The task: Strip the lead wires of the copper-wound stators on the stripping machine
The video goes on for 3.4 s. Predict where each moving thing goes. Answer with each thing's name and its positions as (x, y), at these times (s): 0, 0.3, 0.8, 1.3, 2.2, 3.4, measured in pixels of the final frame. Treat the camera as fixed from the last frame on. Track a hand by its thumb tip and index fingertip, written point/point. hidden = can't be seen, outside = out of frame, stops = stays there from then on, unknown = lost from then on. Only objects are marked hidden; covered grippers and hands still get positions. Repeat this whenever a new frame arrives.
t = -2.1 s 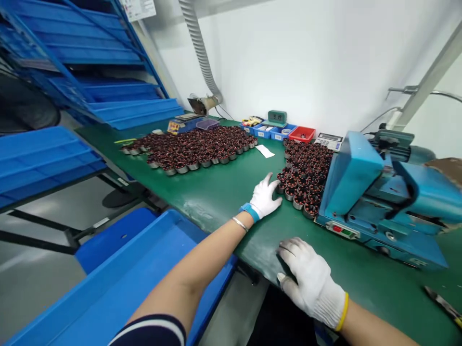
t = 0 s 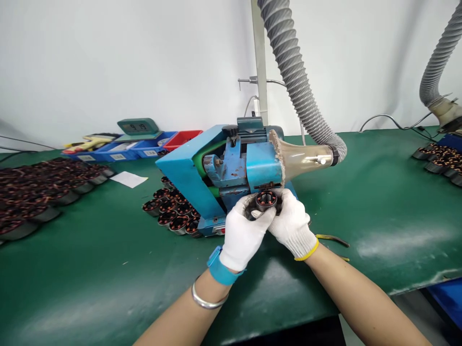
copper-wound stator: (266, 201) (266, 197) (271, 194) (263, 214) (266, 197) (260, 217)
left hand: (275, 207)/(264, 195) (276, 201)/(266, 195) (277, 203)/(268, 195) (273, 224)/(262, 200) (281, 197)/(270, 191) (274, 225)/(257, 205)
right hand: (257, 212)/(269, 194) (257, 208)/(270, 192) (259, 208)/(272, 192) (268, 228)/(268, 197) (275, 214)/(270, 191) (279, 206)/(278, 202)

